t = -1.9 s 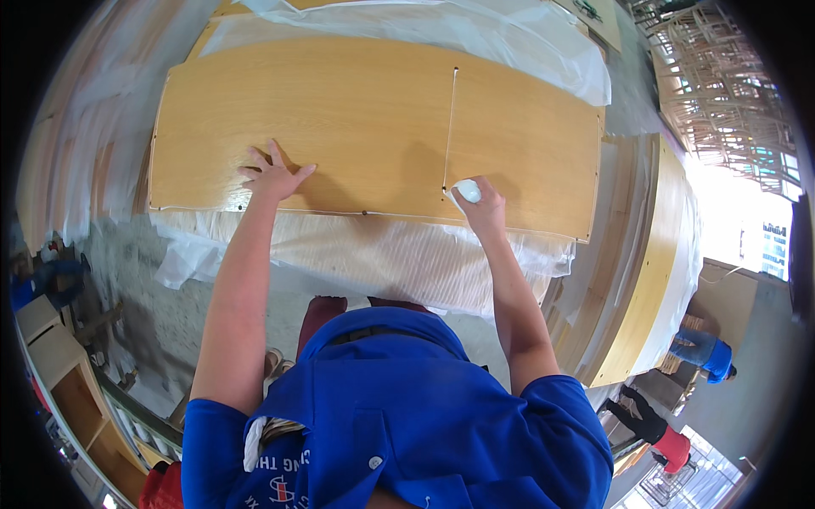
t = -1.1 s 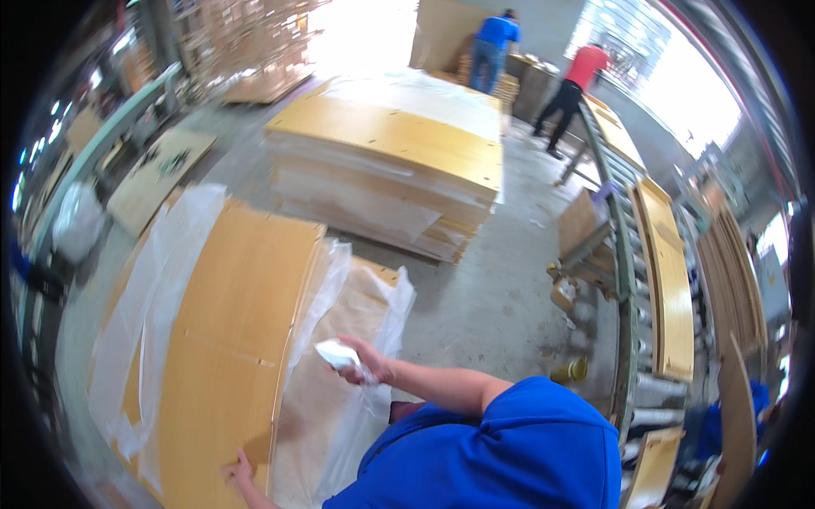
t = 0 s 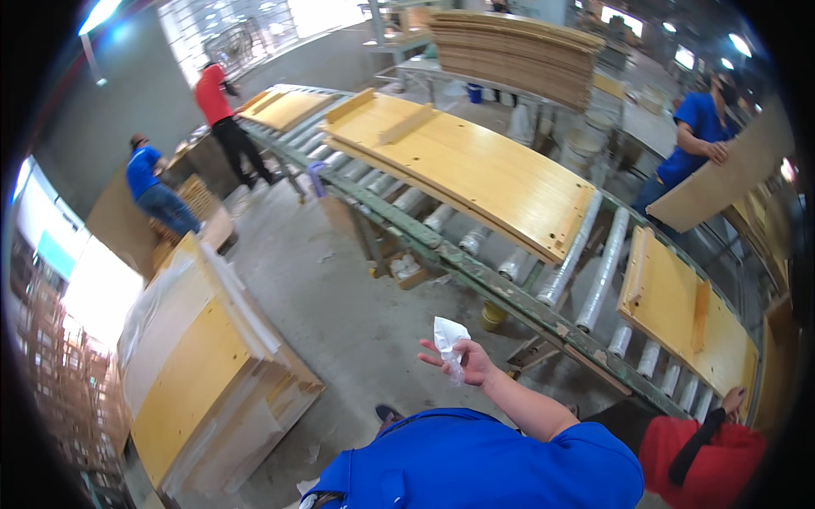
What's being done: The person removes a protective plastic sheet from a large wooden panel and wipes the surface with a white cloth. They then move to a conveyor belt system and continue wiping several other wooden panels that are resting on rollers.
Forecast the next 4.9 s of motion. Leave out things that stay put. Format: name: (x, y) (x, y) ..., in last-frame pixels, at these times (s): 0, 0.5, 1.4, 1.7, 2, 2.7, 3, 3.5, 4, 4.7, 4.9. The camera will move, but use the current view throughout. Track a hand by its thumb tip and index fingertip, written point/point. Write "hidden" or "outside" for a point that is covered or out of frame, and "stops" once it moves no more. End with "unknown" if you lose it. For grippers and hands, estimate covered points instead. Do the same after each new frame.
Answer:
white plastic glue bag: (450, 340) (486, 282) (555, 252) (551, 235) (581, 233) (598, 201) (593, 202) (579, 234) (569, 260) (607, 202) (607, 199)
left hand: (365, 435)/(361, 434) (353, 289)/(352, 290) (473, 177)/(473, 165) stops
right hand: (455, 350)/(432, 334) (495, 284)/(478, 279) (575, 250)/(558, 235) (571, 234)/(551, 217) (593, 228)/(584, 226) (596, 195)/(604, 200) (590, 198)/(597, 202) (576, 229)/(584, 234) (569, 255)/(574, 259) (608, 193)/(607, 200) (605, 189)/(612, 199)

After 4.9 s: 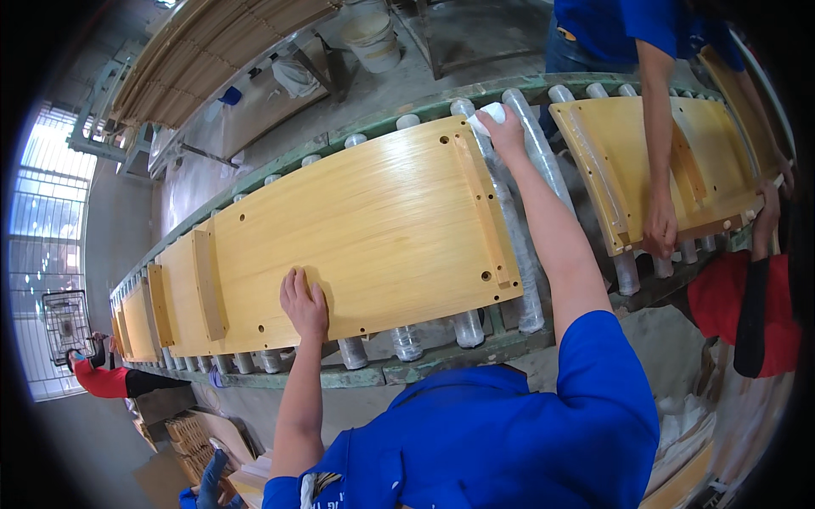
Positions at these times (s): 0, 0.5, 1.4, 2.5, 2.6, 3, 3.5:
white plastic glue bag: (488, 118) (479, 114) (515, 191) (537, 275) (538, 277) (534, 280) (417, 334)
right hand: (476, 111)/(490, 107) (466, 114)/(480, 104) (503, 192)/(515, 178) (525, 278)/(538, 263) (525, 280)/(538, 267) (525, 286)/(537, 268) (440, 329)/(408, 313)

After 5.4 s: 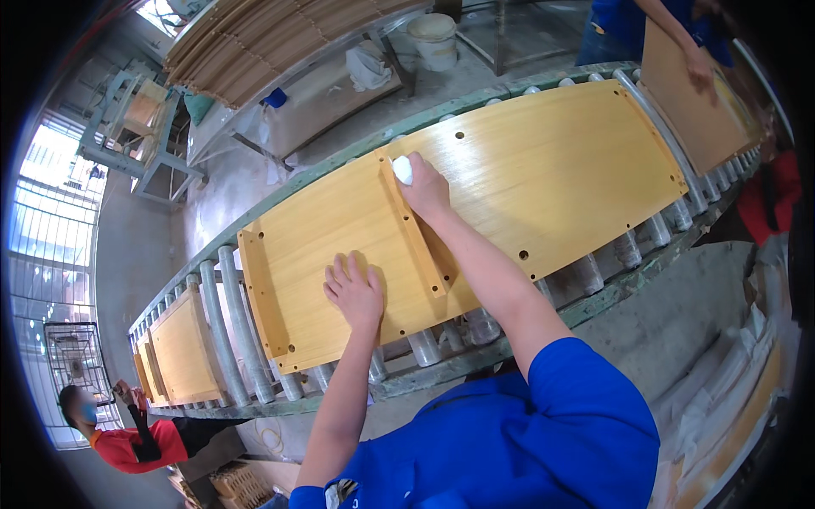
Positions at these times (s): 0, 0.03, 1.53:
white plastic glue bag: (402, 169) (405, 178) (408, 149)
right hand: (396, 175)/(410, 166) (397, 179)/(412, 171) (398, 147)/(410, 141)

